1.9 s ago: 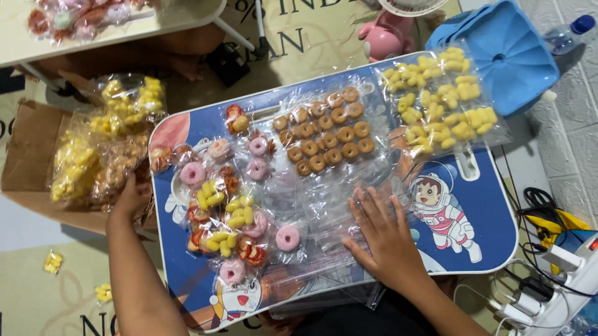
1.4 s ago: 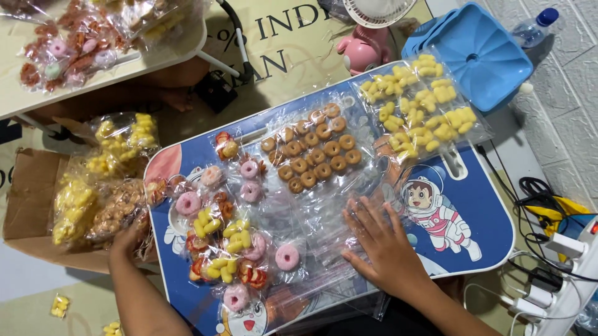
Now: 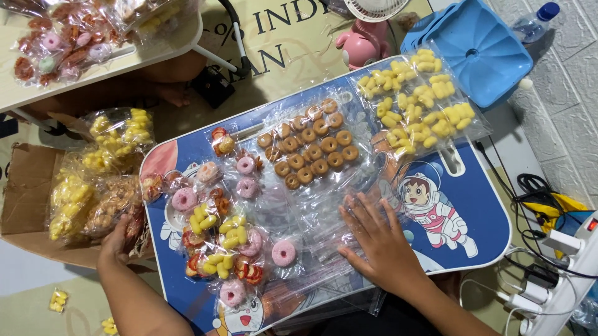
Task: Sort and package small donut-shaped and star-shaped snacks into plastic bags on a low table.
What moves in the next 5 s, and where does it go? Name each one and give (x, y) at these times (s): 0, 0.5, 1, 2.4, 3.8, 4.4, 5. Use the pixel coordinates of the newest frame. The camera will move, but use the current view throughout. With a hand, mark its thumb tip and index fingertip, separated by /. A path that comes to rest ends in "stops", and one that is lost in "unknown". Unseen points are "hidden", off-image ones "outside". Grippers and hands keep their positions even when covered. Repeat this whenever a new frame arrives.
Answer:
clear pack of red and yellow snacks: (135, 231) (107, 251) (23, 258) (309, 156) (326, 150) (317, 164) (346, 155)
left hand: (129, 213)/(117, 233) (82, 261)/(82, 268) (11, 293)/(33, 303) (279, 171)/(274, 155) (301, 185)/(284, 152) (285, 171)/(281, 162) (250, 175)/(266, 146)
right hand: (339, 250)/(339, 208) (346, 268)/(334, 229) (389, 264)/(359, 236) (345, 158)/(342, 135) (350, 145)/(355, 119) (344, 154)/(349, 137) (398, 188)/(376, 148)

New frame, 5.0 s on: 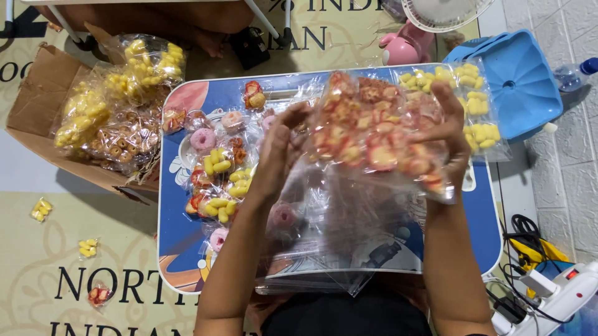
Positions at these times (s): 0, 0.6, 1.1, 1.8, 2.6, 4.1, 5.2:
clear pack of red and yellow snacks: (383, 133) (349, 109) (333, 115) (398, 85) (460, 109) (452, 109) (452, 108)
left hand: (287, 125)/(304, 107) (309, 145)/(302, 111) (302, 138)/(295, 116) (305, 136)/(299, 104) (314, 143)/(320, 118) (340, 180)/(353, 158) (337, 180)/(351, 157)
right hand: (426, 173)/(412, 134) (388, 137)/(398, 103) (381, 140)/(382, 110) (447, 121)/(473, 73) (506, 130)/(525, 101) (421, 104)/(438, 68) (414, 108)/(430, 77)

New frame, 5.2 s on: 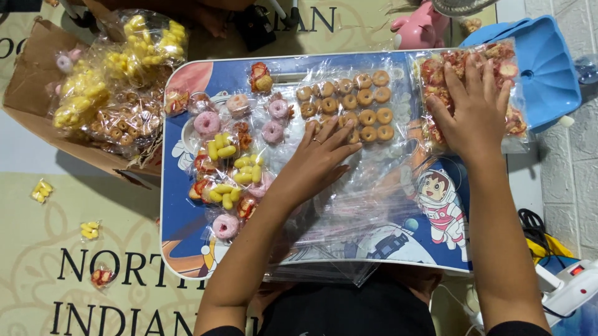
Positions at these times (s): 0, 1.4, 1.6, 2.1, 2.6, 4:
clear pack of brown donut snacks: (131, 121) (131, 121) (131, 121) (131, 121) (146, 107) (133, 130)
left hand: (345, 170)/(360, 146) (139, 182)/(139, 163) (138, 176)/(128, 167) (137, 141)/(125, 138) (141, 76)/(143, 73) (134, 133)/(98, 148)
right hand: (429, 96)/(447, 63) (379, 176)/(369, 164) (379, 176)/(368, 164) (378, 175)/(368, 164) (377, 174)/(368, 163) (378, 171)/(368, 159)

